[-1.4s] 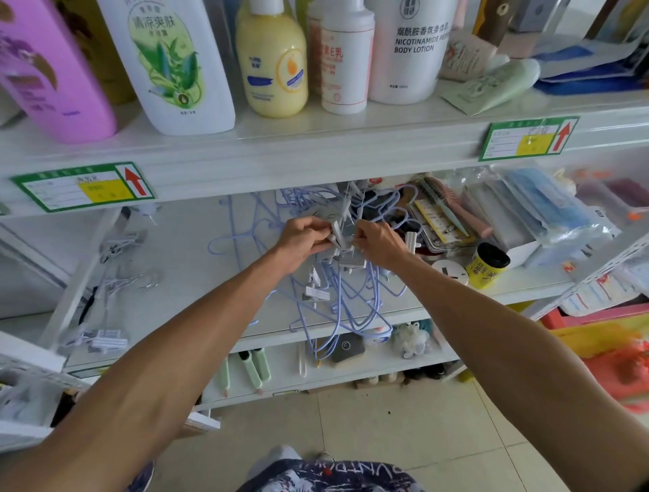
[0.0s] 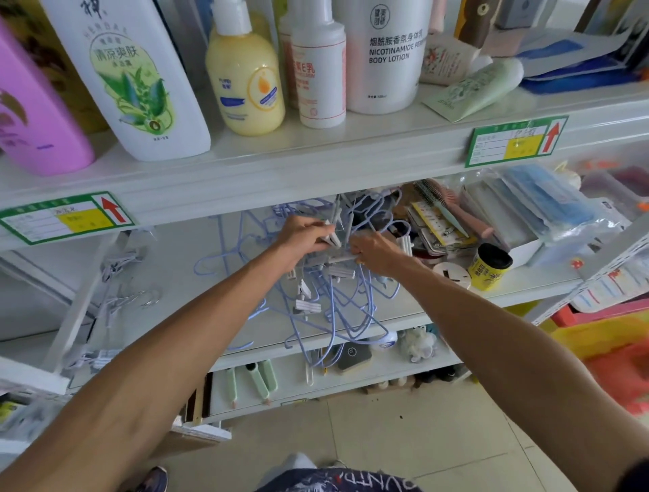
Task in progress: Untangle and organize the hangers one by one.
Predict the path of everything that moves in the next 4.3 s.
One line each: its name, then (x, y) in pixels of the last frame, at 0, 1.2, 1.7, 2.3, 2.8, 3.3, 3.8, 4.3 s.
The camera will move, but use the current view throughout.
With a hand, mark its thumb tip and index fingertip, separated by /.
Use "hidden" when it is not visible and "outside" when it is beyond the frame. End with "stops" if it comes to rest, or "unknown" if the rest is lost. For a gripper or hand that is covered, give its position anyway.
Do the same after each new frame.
metal clip hanger: (343, 249) (337, 263) (340, 263) stops
bunch of blue wire hangers: (322, 276) (322, 276) (314, 287) (319, 280) (323, 280) (324, 280) (324, 276) (329, 276)
left hand: (333, 231)/(330, 233) (323, 242)/(322, 263) (320, 240)/(321, 262) (311, 257)/(313, 258) (319, 242)/(325, 250) (328, 230)/(323, 248) (318, 228)/(322, 242) (320, 227)/(324, 240)
right hand: (361, 256)/(358, 257) (344, 269)/(341, 252) (343, 261)/(336, 260) (347, 273)/(338, 257) (349, 264)/(343, 262) (353, 268)/(344, 267) (353, 265)/(343, 264) (357, 255)/(343, 230)

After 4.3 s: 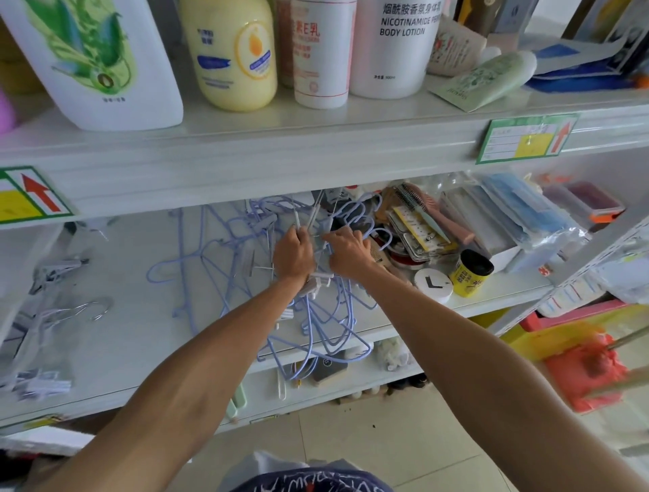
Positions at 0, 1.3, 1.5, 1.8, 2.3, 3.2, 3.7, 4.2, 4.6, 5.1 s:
metal clip hanger: (322, 270) (336, 239) (336, 240) (339, 238) (338, 238) (315, 279) (308, 263) (314, 273) (337, 261) (338, 271)
left hand: (298, 229)/(303, 243) (304, 221)/(305, 241) (301, 221)/(303, 242) (299, 213)/(302, 234) (309, 224)/(306, 245) (270, 267)/(274, 268) (257, 268)/(261, 255) (278, 276)/(276, 266) (301, 252)/(298, 254) (297, 251)/(304, 244)
right hand: (337, 259)/(323, 233) (336, 232)/(337, 225) (336, 229)/(333, 232) (342, 227)/(338, 238) (342, 229)/(339, 239) (352, 283)/(355, 282) (371, 265)/(375, 267) (361, 275)/(365, 273) (341, 268)/(347, 267) (340, 271)/(353, 266)

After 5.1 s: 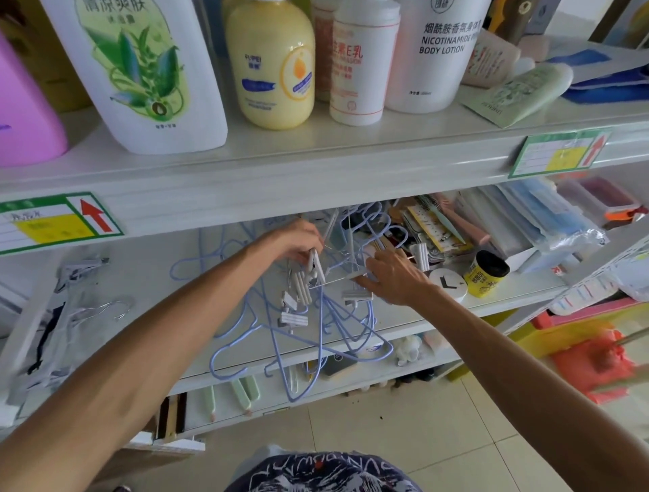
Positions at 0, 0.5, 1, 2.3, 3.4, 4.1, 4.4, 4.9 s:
metal clip hanger: (355, 274) (360, 270) (357, 268) (248, 304) (129, 257) (56, 300) (54, 317) (69, 315)
left hand: (315, 253)/(322, 247) (328, 261)/(328, 253) (332, 262)/(330, 254) (227, 290)/(241, 327) (49, 276)/(72, 280) (50, 299)/(72, 306) (58, 309)/(63, 323) (66, 307)/(56, 326)
right hand: (358, 274)/(369, 268) (383, 281)/(376, 268) (371, 273)/(366, 268) (241, 292)/(237, 275) (177, 250)/(161, 255) (135, 289)/(119, 288) (117, 308)/(100, 296) (134, 305)/(131, 305)

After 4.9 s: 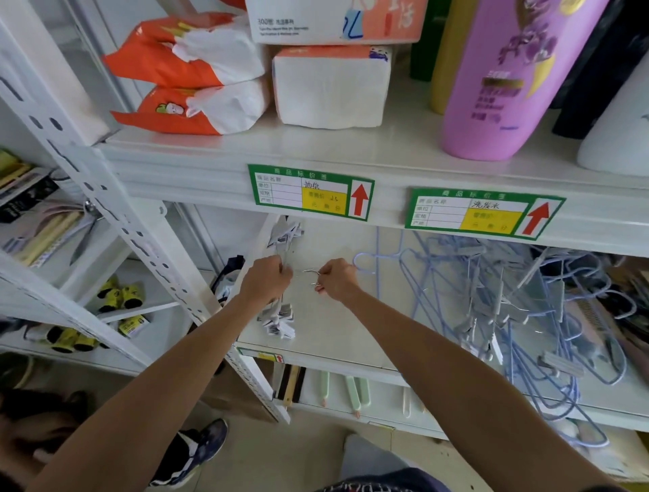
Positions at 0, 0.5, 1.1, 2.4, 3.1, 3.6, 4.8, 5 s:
left hand: (286, 265)/(276, 278) (293, 282)/(275, 270) (290, 290)/(276, 265) (291, 278)/(284, 287) (284, 290)/(279, 289) (287, 295)/(277, 297) (351, 287)/(326, 272) (433, 304)/(374, 299)
right hand: (325, 280)/(321, 279) (324, 277)/(325, 276) (389, 288)/(385, 293) (316, 321)/(314, 326) (287, 330)/(288, 340) (285, 330)/(299, 333) (554, 295)/(548, 302) (559, 317)/(567, 322)

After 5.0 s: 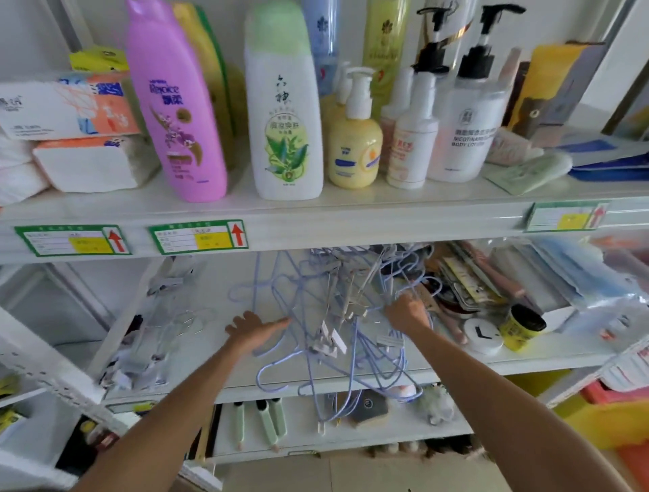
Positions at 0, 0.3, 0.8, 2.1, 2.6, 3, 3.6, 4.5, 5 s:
metal clip hanger: (347, 299) (347, 299) (347, 299) (347, 299) (347, 299) (347, 299) (347, 299) (373, 278) (371, 283)
metal clip hanger: (390, 296) (404, 292) (406, 283) (404, 281) (396, 267) (400, 270) (412, 286) (406, 275) (392, 279)
bunch of blue wire hangers: (350, 320) (361, 319) stops
left hand: (291, 316)/(249, 324) (324, 316)/(278, 308) (337, 310)/(300, 303) (319, 330)/(305, 323) (318, 327)/(304, 317) (313, 326)/(300, 317) (338, 293)/(340, 289) (372, 288)/(379, 276) (372, 289)/(376, 286)
right hand: (387, 304)/(398, 307) (409, 301)/(405, 308) (408, 285)/(409, 296) (406, 282)/(399, 296) (393, 267)/(396, 277) (394, 277)/(394, 283) (406, 296)/(406, 300) (401, 286)/(403, 290) (391, 280)/(389, 286)

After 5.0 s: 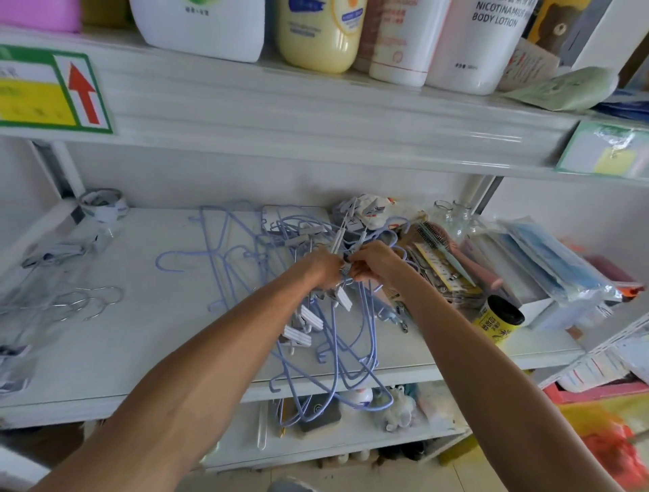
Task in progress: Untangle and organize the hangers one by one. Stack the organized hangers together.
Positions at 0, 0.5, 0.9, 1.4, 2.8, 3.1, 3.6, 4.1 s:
metal clip hanger: (330, 266) (330, 268) (319, 265) (308, 270) (309, 260) (248, 256) (74, 302) (36, 293)
metal clip hanger: (355, 259) (357, 261) (353, 257) (366, 272) (367, 284) (372, 290) (358, 287) (358, 287)
left hand: (330, 273)/(335, 271) (325, 282)/(330, 280) (325, 264)/(322, 264) (324, 279)/(319, 275) (313, 233)/(300, 227) (259, 247)/(261, 246) (96, 289)/(99, 293) (39, 295)/(30, 295)
right hand: (353, 262)/(351, 269) (356, 265)/(356, 271) (350, 261)/(347, 273) (361, 272)/(363, 286) (360, 298)/(368, 304) (363, 287)/(370, 292) (129, 278)/(138, 295) (105, 291)/(111, 300)

